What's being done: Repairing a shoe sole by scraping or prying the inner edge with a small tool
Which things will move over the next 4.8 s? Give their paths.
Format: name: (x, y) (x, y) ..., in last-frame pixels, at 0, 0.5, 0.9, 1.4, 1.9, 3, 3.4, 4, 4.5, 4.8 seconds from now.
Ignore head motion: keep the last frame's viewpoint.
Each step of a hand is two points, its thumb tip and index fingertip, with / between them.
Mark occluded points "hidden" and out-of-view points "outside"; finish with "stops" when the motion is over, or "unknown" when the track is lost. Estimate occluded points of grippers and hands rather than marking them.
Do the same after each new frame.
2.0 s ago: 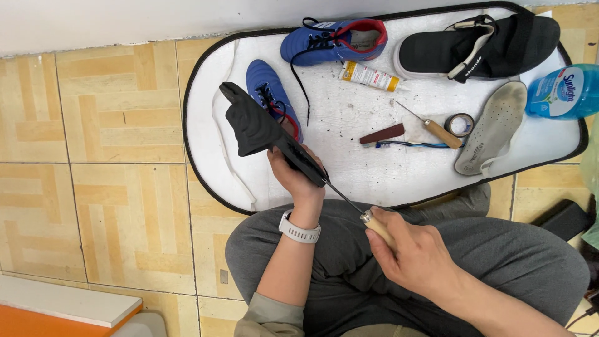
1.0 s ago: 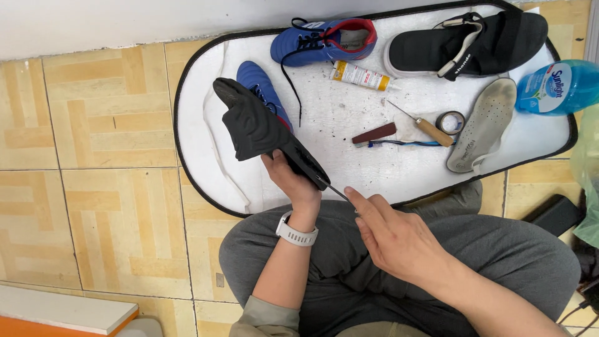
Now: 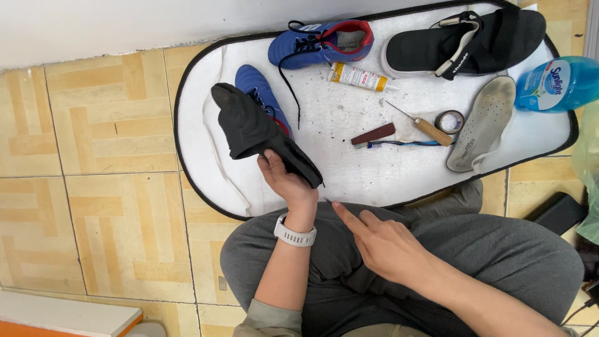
black slide sandal: (262, 134) (275, 136) (270, 134) (262, 137) (274, 138) (275, 140) (271, 139) (280, 137) (273, 140) (270, 141)
wooden-handled scraping tool with dark shaft: (354, 220) (358, 212) (359, 211) (361, 207) (356, 211) (358, 211) (359, 212) (358, 208) (357, 212) (359, 213)
left hand: (268, 154)/(271, 149) (281, 158)/(275, 139) (276, 157)/(280, 154) (269, 155)/(284, 151) (276, 157)/(278, 144) (277, 154)/(277, 148) (272, 159)/(274, 149) (277, 149)/(284, 140) (274, 157)/(276, 146) (271, 157)/(275, 147)
right hand: (356, 236)/(336, 203) (360, 228)/(343, 194) (362, 227)/(342, 192) (362, 216)/(341, 186) (360, 221)/(334, 192) (360, 224)/(338, 191) (364, 225)/(339, 192) (363, 215)/(338, 188) (359, 223)/(336, 195) (363, 224)/(338, 196)

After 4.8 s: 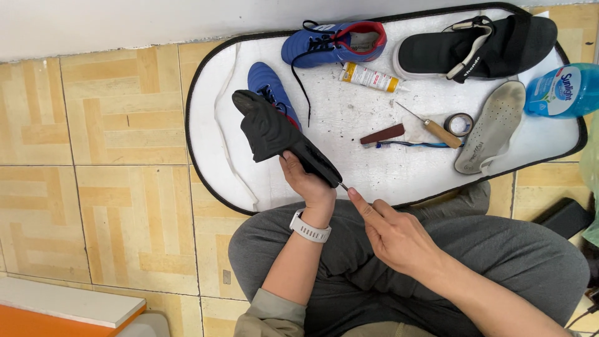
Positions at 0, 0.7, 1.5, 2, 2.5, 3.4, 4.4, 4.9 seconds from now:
black slide sandal: (282, 137) (289, 137) (292, 137) (298, 126) (362, 150) (409, 188) (499, 241) (408, 215)
wooden-handled scraping tool with dark shaft: (369, 209) (365, 205) (369, 202) (404, 190) (473, 176) (471, 171) outside (511, 168)
left hand: (283, 152)/(286, 143) (289, 157)/(287, 145) (291, 153)/(289, 147) (300, 137)/(321, 129) (377, 162)/(389, 152) (411, 294)/(393, 258) (450, 269)/(430, 231) outside/(458, 304)
right hand: (372, 219)/(349, 191) (368, 216)/(346, 188) (372, 211)/(350, 185) (383, 198)/(394, 163) (438, 171)/(452, 158) (446, 179)/(452, 162) (577, 234)/(591, 215) (471, 185)/(474, 169)

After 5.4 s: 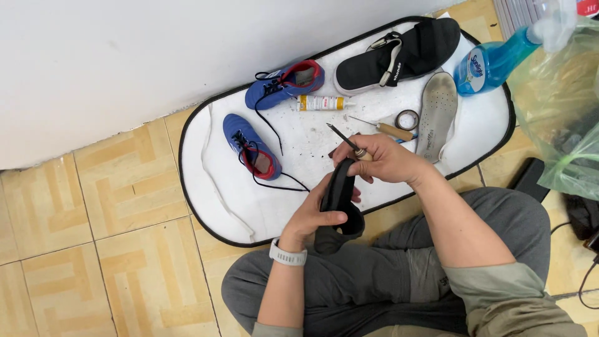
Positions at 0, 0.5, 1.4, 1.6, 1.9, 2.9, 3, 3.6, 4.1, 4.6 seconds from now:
black slide sandal: (338, 206) (330, 184) (326, 177) (326, 177) (325, 177) (314, 191) (309, 188) (306, 182) stops
wooden-handled scraping tool with dark shaft: (358, 151) (351, 180) (347, 178) (347, 181) (348, 180) (339, 198) (337, 198) (330, 198) stops
left hand: (352, 221)/(351, 174) (349, 189)/(324, 165) (343, 178)/(315, 159) (341, 176)/(314, 160) (339, 177)/(314, 160) (279, 178)/(298, 191) (276, 178)/(293, 191) (276, 174)/(291, 186) (277, 175)/(291, 186) (271, 177)/(285, 187)
right hand: (344, 171)/(335, 155) (348, 182)/(337, 173) (342, 181)/(333, 170) (340, 182)/(332, 172) (337, 181)/(333, 174) (336, 198)/(324, 189) (334, 197)/(321, 191) (324, 198)/(311, 193) (324, 197)/(313, 192) (328, 199)/(315, 194)

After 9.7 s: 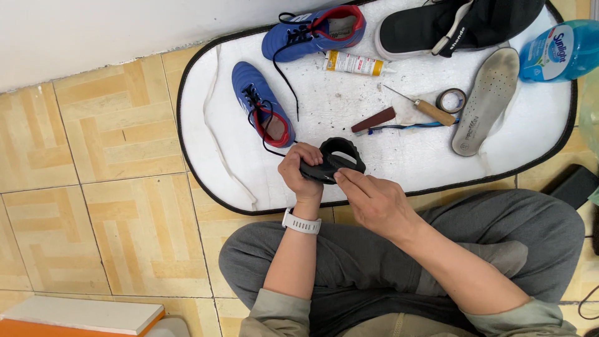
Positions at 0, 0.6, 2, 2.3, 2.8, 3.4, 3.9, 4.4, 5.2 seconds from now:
wooden-handled scraping tool with dark shaft: (357, 188) (360, 188) (357, 191) (357, 190) (357, 190) (358, 188) (359, 188) (357, 187) (405, 157)
left hand: (297, 152)/(313, 167) (293, 154)/(308, 169) (294, 151)/(311, 166) (297, 152)/(313, 167) (297, 152)/(312, 166) (295, 151)/(312, 166) (299, 153)/(314, 168) (290, 152)/(305, 167) (286, 160)/(297, 174)
right hand: (351, 187)/(336, 179) (356, 186)/(342, 180) (352, 189)/(336, 180) (346, 185)/(333, 177) (351, 185)/(336, 177) (351, 186)/(337, 180) (355, 188)/(340, 181) (357, 186)/(344, 179) (447, 169)/(442, 151)

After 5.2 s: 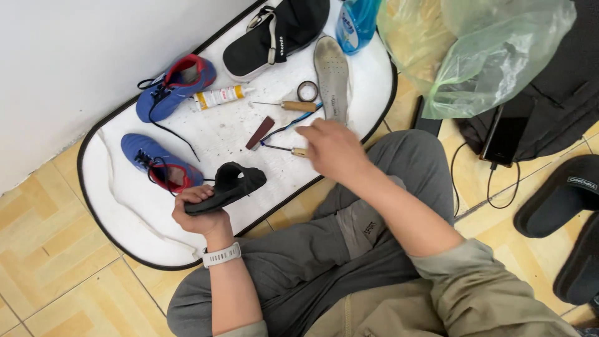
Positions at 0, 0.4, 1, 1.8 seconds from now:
right hand: (310, 146)/(300, 134) (531, 122)/(535, 107) (506, 138)/(513, 132) (517, 136)/(533, 124)

